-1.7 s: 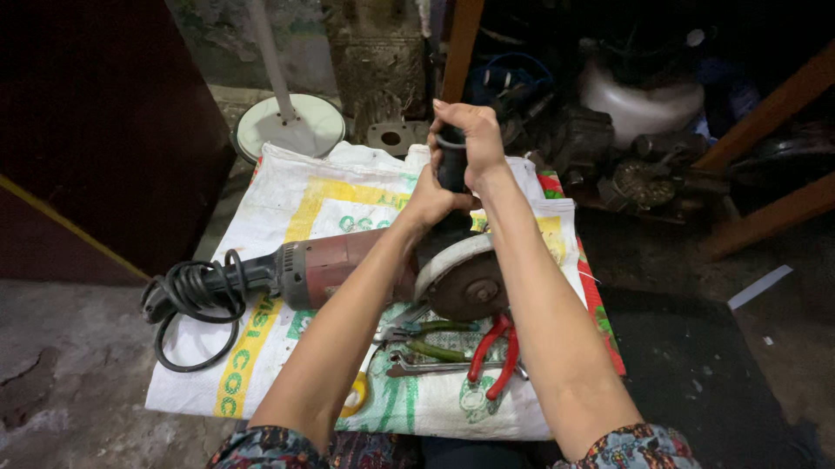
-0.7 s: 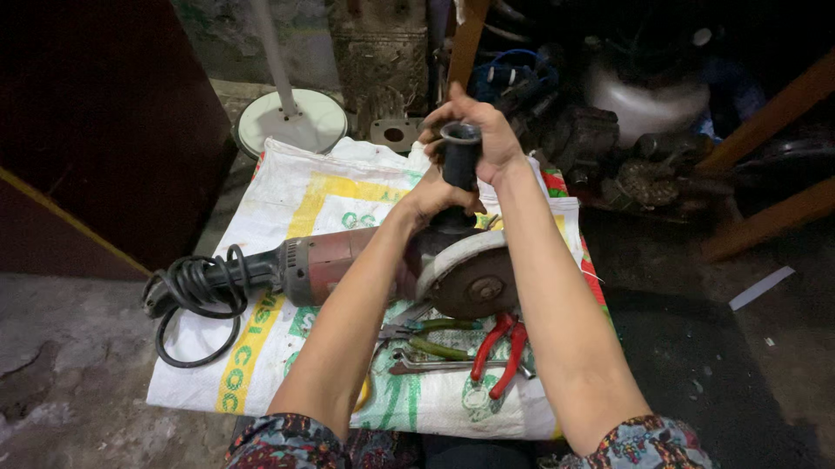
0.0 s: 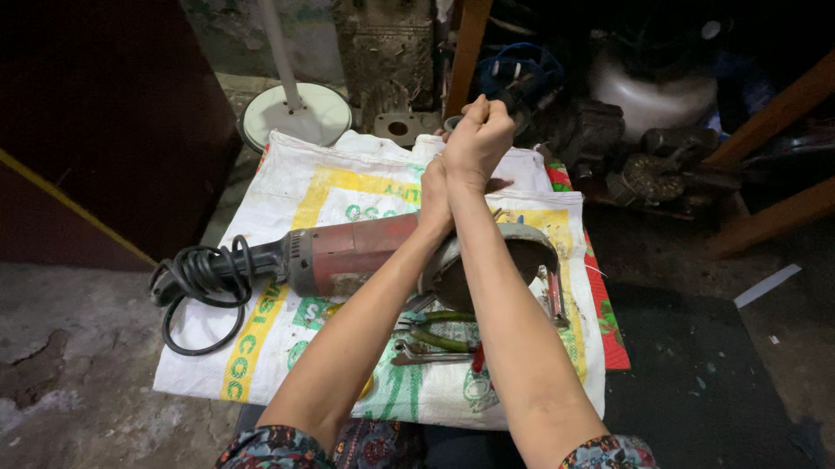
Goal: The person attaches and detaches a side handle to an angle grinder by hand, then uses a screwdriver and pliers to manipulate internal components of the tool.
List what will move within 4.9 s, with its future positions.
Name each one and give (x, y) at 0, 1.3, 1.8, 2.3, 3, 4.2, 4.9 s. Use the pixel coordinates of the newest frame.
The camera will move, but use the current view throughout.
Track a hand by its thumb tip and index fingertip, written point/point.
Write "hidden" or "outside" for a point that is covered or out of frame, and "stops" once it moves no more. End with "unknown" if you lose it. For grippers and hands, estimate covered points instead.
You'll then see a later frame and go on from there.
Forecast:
left hand: (465, 163)/(458, 158) (476, 170)/(469, 170) (471, 201)/(471, 161) (458, 162)/(450, 149) (475, 199)/(470, 163) (482, 196)/(473, 152) (482, 169)/(448, 147)
right hand: (480, 96)/(465, 115) (465, 96)/(459, 114) (457, 87)/(445, 122) (475, 96)/(458, 116) (453, 89)/(447, 118) (457, 78)/(457, 112) (452, 90)/(451, 115)

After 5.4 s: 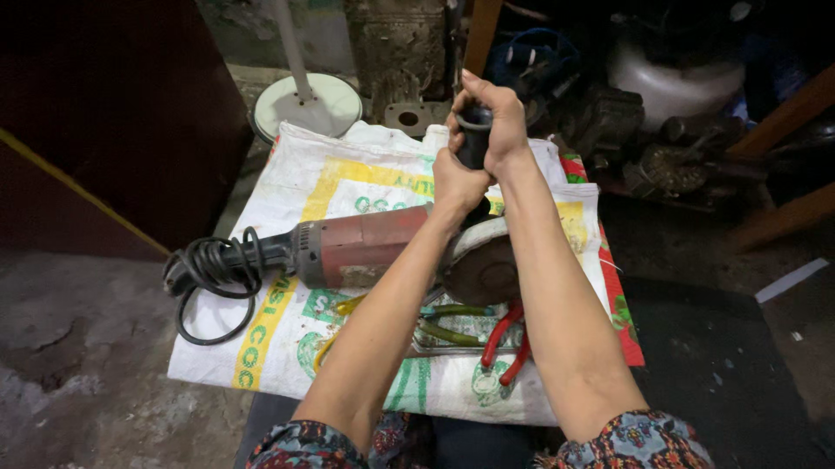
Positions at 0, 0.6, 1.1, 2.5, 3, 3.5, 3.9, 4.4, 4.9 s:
left hand: (497, 169)/(473, 154) (491, 167)/(478, 150) (498, 166)/(480, 138) (491, 166)/(468, 145) (481, 196)/(488, 145) (493, 183)/(474, 127) (496, 166)/(457, 116) (484, 184)/(448, 133) (484, 181)/(467, 148)
right hand: (470, 73)/(463, 104) (474, 74)/(462, 108) (475, 73)/(461, 108) (452, 102)/(455, 107) (453, 109)/(454, 112) (450, 108)/(450, 113) (457, 96)/(457, 111) (467, 100)/(460, 109) (465, 104)/(457, 128)

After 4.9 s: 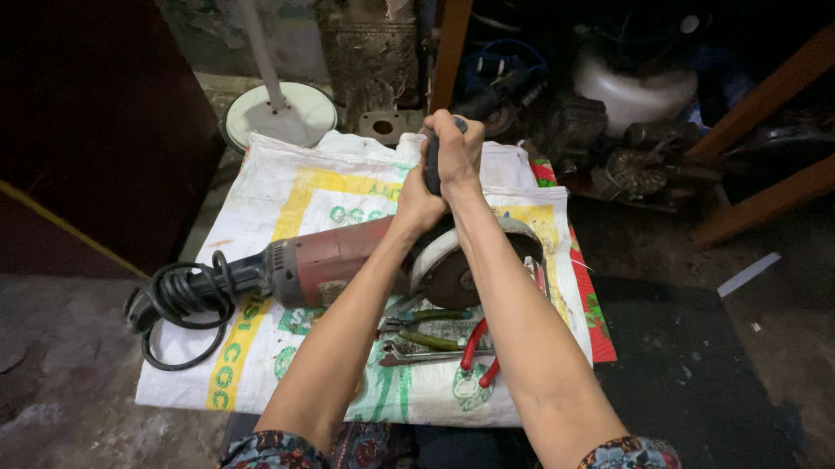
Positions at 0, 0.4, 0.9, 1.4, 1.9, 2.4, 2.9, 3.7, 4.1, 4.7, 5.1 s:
left hand: (458, 188)/(440, 156) (459, 193)/(420, 140) (457, 192)/(427, 148) (455, 188)/(445, 188) (470, 194)/(439, 190) (459, 189)/(448, 181) (448, 186)/(444, 178) (459, 193)/(439, 184) (438, 173)/(445, 162) (435, 183)/(438, 163) (455, 194)/(434, 173)
right hand: (435, 113)/(428, 136) (436, 119)/(426, 136) (436, 116)/(433, 135) (426, 114)/(424, 130) (439, 123)/(428, 137) (420, 97)/(433, 104) (423, 108)/(433, 104) (425, 141)/(443, 106) (426, 140)/(438, 124) (425, 140)/(436, 123) (419, 142)/(442, 117)

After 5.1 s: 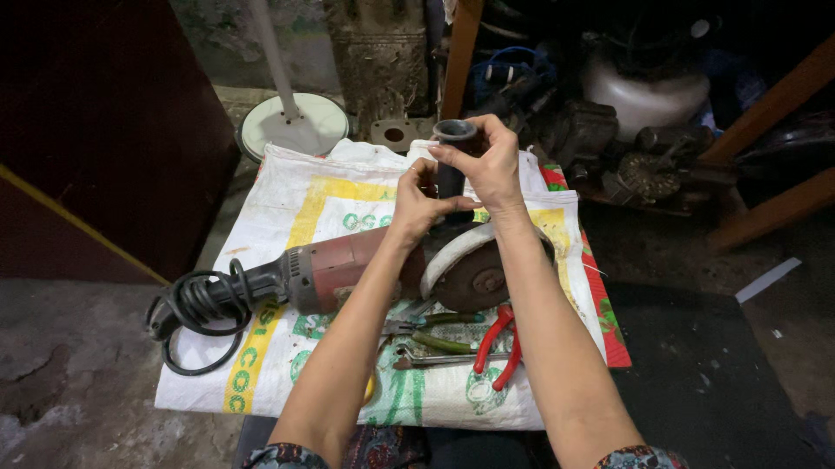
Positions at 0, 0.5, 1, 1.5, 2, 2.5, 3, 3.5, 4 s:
left hand: (468, 199)/(447, 179) (461, 202)/(447, 181) (459, 196)/(452, 178) (457, 192)/(458, 176) (451, 189)/(447, 167) (462, 194)/(448, 164) stops
right hand: (434, 148)/(455, 124) (434, 150)/(462, 121) (439, 151)/(458, 115) (443, 144)/(470, 99) (440, 148)/(450, 129) (440, 148)/(451, 128) (439, 143)/(456, 131) (430, 153)/(454, 129) (432, 148)/(460, 120)

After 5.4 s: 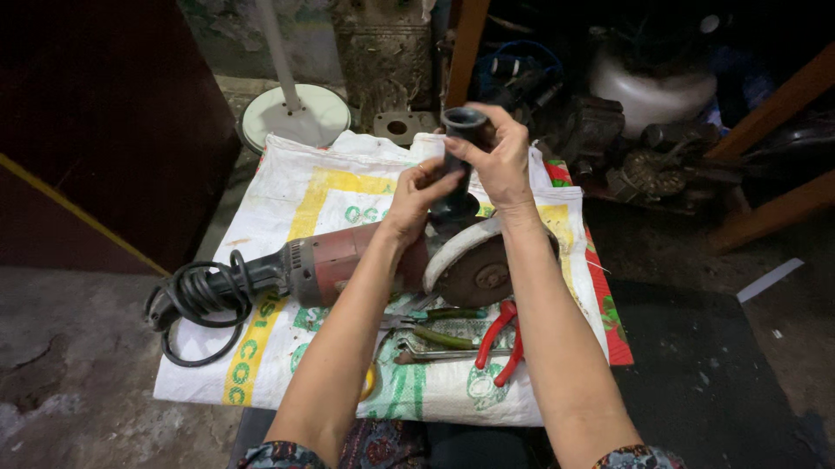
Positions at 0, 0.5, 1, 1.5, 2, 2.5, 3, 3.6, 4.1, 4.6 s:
black side handle: (458, 164) (453, 162) (432, 145) (452, 156) (459, 166) stops
left hand: (457, 182)/(458, 163) (463, 190)/(458, 164) (444, 173)/(438, 152) (459, 187)/(452, 159) (462, 196)/(458, 168) (457, 196)/(453, 179) (469, 200)/(458, 176) (472, 202)/(464, 176) (472, 199)/(456, 180) (465, 196)/(466, 177)
right hand: (448, 142)/(469, 103) (438, 150)/(455, 118) (458, 127)/(477, 92) (446, 140)/(456, 109) (450, 150)/(452, 122) (458, 142)/(459, 101) (443, 144)/(466, 120) (452, 138)/(462, 100) (430, 138)/(477, 111) (461, 128)/(466, 94)

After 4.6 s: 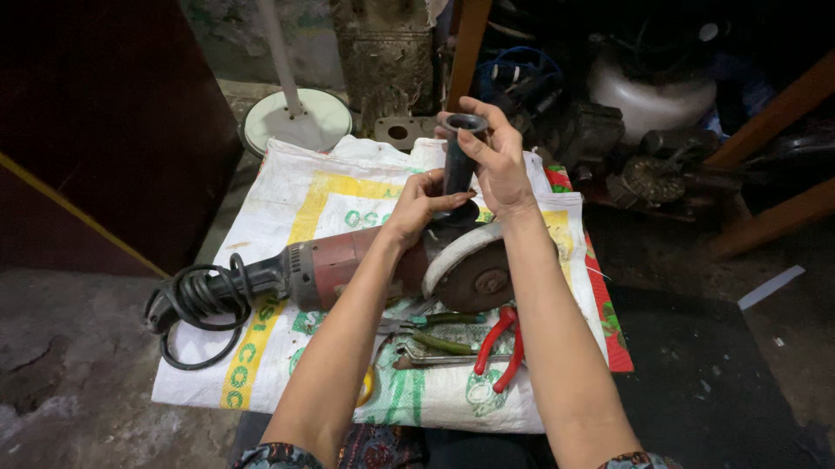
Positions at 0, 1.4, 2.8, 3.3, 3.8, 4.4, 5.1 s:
left hand: (465, 200)/(467, 181) (475, 199)/(453, 179) (481, 179)/(464, 162) (473, 204)/(472, 180) (456, 165)/(452, 154) (473, 210)/(471, 186) (452, 162)/(450, 154)
right hand: (461, 133)/(466, 99) (435, 137)/(476, 117) (437, 133)/(478, 119) (483, 93)/(445, 98) (474, 94)/(472, 107) (460, 85)/(439, 112) (473, 85)/(467, 114)

